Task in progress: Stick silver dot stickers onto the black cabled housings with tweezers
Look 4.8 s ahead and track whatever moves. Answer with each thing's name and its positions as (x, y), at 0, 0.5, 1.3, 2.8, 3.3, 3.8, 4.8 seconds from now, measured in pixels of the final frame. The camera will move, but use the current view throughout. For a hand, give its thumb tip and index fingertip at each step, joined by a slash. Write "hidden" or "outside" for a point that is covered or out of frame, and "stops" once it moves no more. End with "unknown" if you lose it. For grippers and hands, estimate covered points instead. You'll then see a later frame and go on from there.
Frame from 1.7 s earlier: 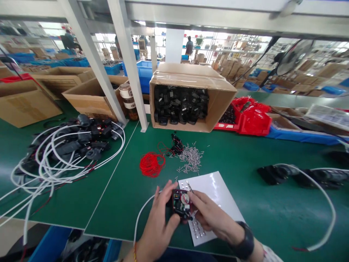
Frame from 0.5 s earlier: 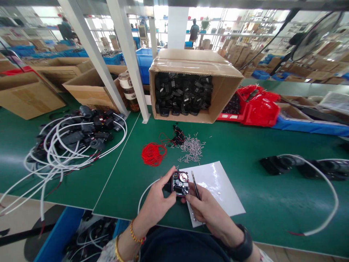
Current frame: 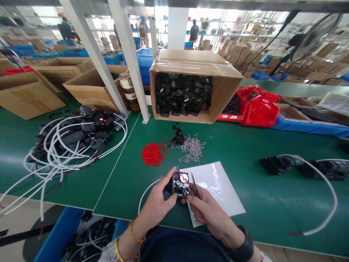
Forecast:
black housing with white cable: (180, 184) (178, 187) (182, 221) (171, 184) (176, 186) stops
black tweezers: (195, 186) (242, 192) (233, 210) (220, 204) (207, 185) stops
white sheet of silver dot stickers: (214, 192) (210, 193) (207, 188) stops
left hand: (175, 194)/(175, 168) (188, 198)/(180, 177) (187, 252)/(190, 200) (181, 202)/(169, 171) (187, 200)/(174, 173) stops
right hand: (184, 193)/(181, 190) (235, 193)/(239, 199) (233, 198)/(215, 205) (210, 200)/(211, 200) (201, 182)/(200, 186) (197, 180)/(198, 184) (195, 182)/(195, 184)

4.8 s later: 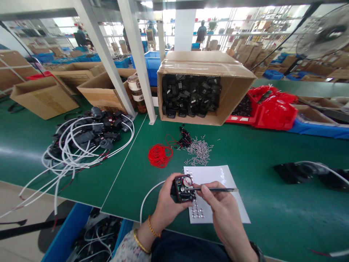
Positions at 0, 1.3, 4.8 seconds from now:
black housing with white cable: (183, 188) (184, 187) (190, 187)
black tweezers: (215, 190) (218, 206) hidden
left hand: (193, 204)/(181, 176) (187, 201)/(186, 188) (196, 202)/(189, 177)
right hand: (203, 186)/(203, 189) (202, 196)/(201, 196) (263, 195)/(240, 187)

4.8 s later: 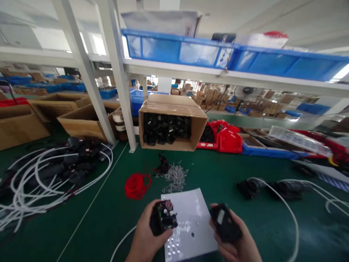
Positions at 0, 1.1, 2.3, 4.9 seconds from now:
black housing with white cable: (164, 216) (163, 225) (166, 222) (170, 213)
black tweezers: hidden (184, 225) (180, 224) (203, 212)
black plastic housing cover: (225, 223) (172, 221) (170, 221) (162, 217)
left hand: (169, 232)/(163, 205) (174, 243)/(167, 207) (166, 207)/(169, 209) (150, 213)/(153, 220)
right hand: (220, 212)/(207, 209) (173, 224)/(173, 217) (163, 227)/(170, 219) (188, 213)/(190, 221)

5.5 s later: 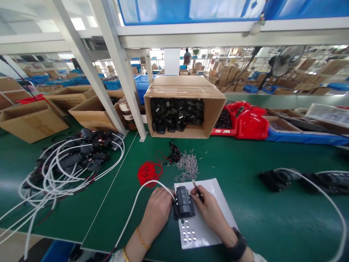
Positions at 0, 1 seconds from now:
black tweezers: (198, 191) (214, 182)
left hand: (170, 198)/(176, 198) (165, 193)/(171, 191)
right hand: (194, 193)/(192, 195) (206, 181)/(203, 180)

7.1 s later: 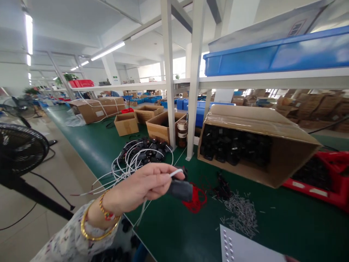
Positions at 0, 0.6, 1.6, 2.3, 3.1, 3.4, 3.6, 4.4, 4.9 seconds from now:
black housing with white cable: (180, 189) outside outside outside outside (214, 258) (212, 256) (212, 254) (210, 250)
black tweezers: hidden outside outside outside outside outside (252, 200) outside (295, 220)
thin red rubber ring: hidden hidden hidden hidden hidden hidden hidden (287, 228) (291, 237)
left hand: (176, 178)/(185, 179) (193, 253)/(189, 231) outside/(212, 247) outside/(226, 253) outside/(218, 242) outside/(214, 242) outside/(212, 243) outside/(212, 240) outside/(205, 227)

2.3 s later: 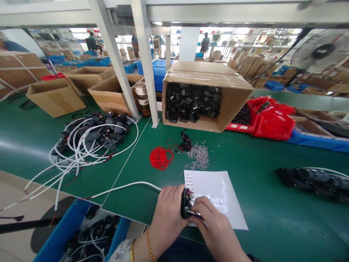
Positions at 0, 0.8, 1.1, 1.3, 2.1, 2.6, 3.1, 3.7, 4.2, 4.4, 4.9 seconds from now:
black housing with white cable: (187, 203) (182, 199) (179, 197) (177, 196) (178, 195) (176, 193) (184, 193) (183, 196) stops
black tweezers: (196, 215) (201, 204) (203, 202) (207, 145) (249, 170) (231, 148) (241, 144) (188, 211) (198, 187) (201, 183) (192, 175)
thin red rubber ring: hidden hidden hidden hidden (226, 156) (227, 160) (215, 179) (180, 233) (186, 207) (187, 207) (185, 197)
left hand: (190, 210)/(188, 189) (183, 209)/(181, 185) (189, 211)/(179, 186) (187, 214)/(177, 188) (187, 207)/(177, 185) (183, 204)/(172, 178) (193, 211)/(179, 180) (194, 210)/(188, 185) (194, 222)/(186, 185) (192, 224)/(186, 187) (192, 217)/(179, 181)
right hand: (196, 216)/(189, 215) (184, 204)/(185, 184) (191, 192)/(184, 187) (198, 147)/(197, 149) (238, 157)/(239, 162) (227, 154)/(227, 151) (237, 147)/(237, 149) (187, 210)/(186, 218) (192, 186)/(193, 190) (193, 183)/(195, 186) (187, 181)/(185, 183)

